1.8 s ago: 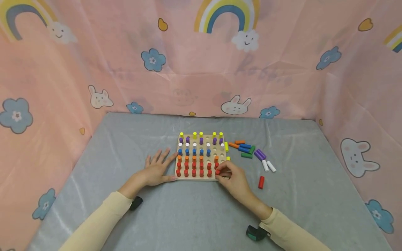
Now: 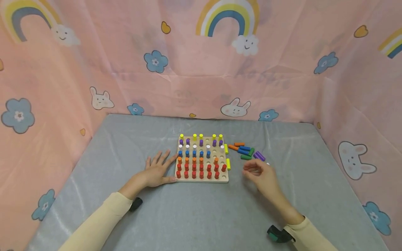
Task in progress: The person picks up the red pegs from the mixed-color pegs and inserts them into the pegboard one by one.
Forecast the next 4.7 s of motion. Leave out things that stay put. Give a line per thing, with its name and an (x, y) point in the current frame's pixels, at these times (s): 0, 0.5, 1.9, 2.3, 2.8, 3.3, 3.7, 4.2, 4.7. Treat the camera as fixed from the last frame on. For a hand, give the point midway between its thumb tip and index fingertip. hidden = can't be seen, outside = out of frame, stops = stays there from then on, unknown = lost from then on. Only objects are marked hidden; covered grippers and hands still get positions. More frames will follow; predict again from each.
red wooden peg: (260, 184) (260, 184) (256, 183) (257, 183) (251, 175) (238, 171) (233, 171) (230, 171) (227, 171)
right hand: (248, 168) (262, 172) (259, 180) (260, 180) (255, 174) (243, 171) (237, 171) (234, 171) (232, 171)

